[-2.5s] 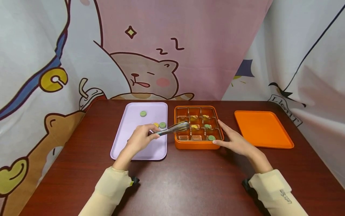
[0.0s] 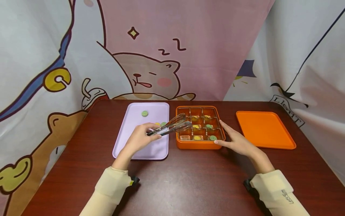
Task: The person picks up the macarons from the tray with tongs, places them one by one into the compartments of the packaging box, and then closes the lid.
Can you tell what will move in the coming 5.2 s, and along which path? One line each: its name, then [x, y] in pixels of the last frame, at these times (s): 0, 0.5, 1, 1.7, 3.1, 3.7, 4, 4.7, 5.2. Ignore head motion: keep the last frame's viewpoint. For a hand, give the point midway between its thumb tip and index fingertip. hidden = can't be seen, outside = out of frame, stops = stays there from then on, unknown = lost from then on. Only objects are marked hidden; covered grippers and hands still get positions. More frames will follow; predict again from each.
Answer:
metal tongs: [168, 128] [162, 127] [157, 126] [151, 125] [145, 130] [143, 131] [142, 132] [141, 130] [146, 122]
yellow macaron: [157, 124] [157, 124] [157, 124] [157, 124] [157, 124] [155, 124] [154, 124] [155, 122] [160, 116]
left hand: [165, 133] [159, 131] [155, 130] [149, 130] [142, 136] [141, 137] [139, 138] [139, 135] [143, 129]

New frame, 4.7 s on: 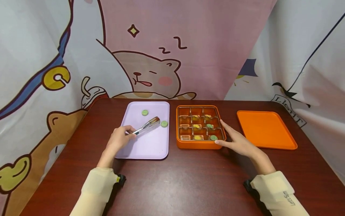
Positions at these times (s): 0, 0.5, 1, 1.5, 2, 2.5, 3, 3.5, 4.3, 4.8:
metal tongs: [141, 129] [146, 122] [153, 118] [162, 116] [166, 117] [167, 116] [168, 116] [159, 117] [149, 126] [149, 130]
yellow macaron: [155, 122] [160, 115] [167, 111] [175, 109] [180, 110] [181, 110] [184, 116] stops
left hand: [139, 135] [142, 129] [150, 125] [159, 122] [164, 122] [165, 121] [165, 121] [157, 122] [145, 131] [145, 135]

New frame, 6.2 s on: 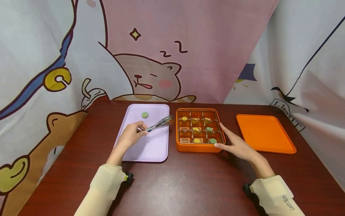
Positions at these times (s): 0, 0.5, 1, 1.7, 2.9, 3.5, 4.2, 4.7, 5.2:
metal tongs: [154, 127] [160, 127] [167, 127] [160, 124] [138, 119] [133, 121] [137, 122] [143, 122] [148, 125]
green macaron: [169, 121] [176, 121] [183, 122] [184, 130] stops
green macaron: [144, 115] [144, 115] [144, 115] [144, 115] [144, 115] [142, 114] [147, 116] [156, 114] [162, 118]
left hand: [151, 132] [156, 132] [163, 132] [157, 129] [136, 124] [131, 127] [134, 128] [139, 128] [143, 131]

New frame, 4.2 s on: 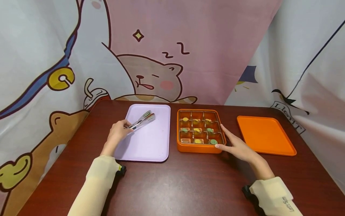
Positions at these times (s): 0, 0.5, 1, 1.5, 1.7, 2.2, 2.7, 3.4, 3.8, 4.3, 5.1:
metal tongs: [138, 122] [144, 122] [150, 125] [155, 130] [158, 131] [164, 135] [168, 136] [156, 129] [138, 128] [122, 134] [112, 140]
green macaron: [148, 116] [157, 114] [163, 118] [172, 123] [174, 125] [180, 129] [185, 131] [184, 141] stops
left hand: [135, 128] [140, 128] [145, 131] [151, 136] [153, 137] [158, 141] [162, 142] [151, 136] [132, 135] [117, 141] [120, 130]

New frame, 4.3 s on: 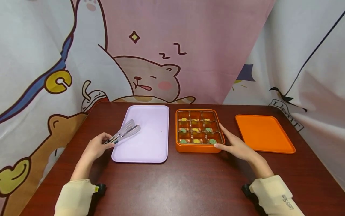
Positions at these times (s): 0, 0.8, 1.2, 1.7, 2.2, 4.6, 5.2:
metal tongs: [120, 136] [110, 142] stops
orange box lid: [264, 133] [264, 133] [264, 133] [264, 133] [264, 133] [236, 118] [203, 107]
left hand: [116, 142] [118, 131] [149, 118] [208, 125] [257, 143] [208, 126] [177, 118]

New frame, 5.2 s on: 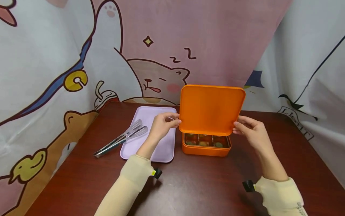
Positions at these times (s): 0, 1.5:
orange box lid: [211, 110] [206, 129]
right hand: [238, 120] [229, 126]

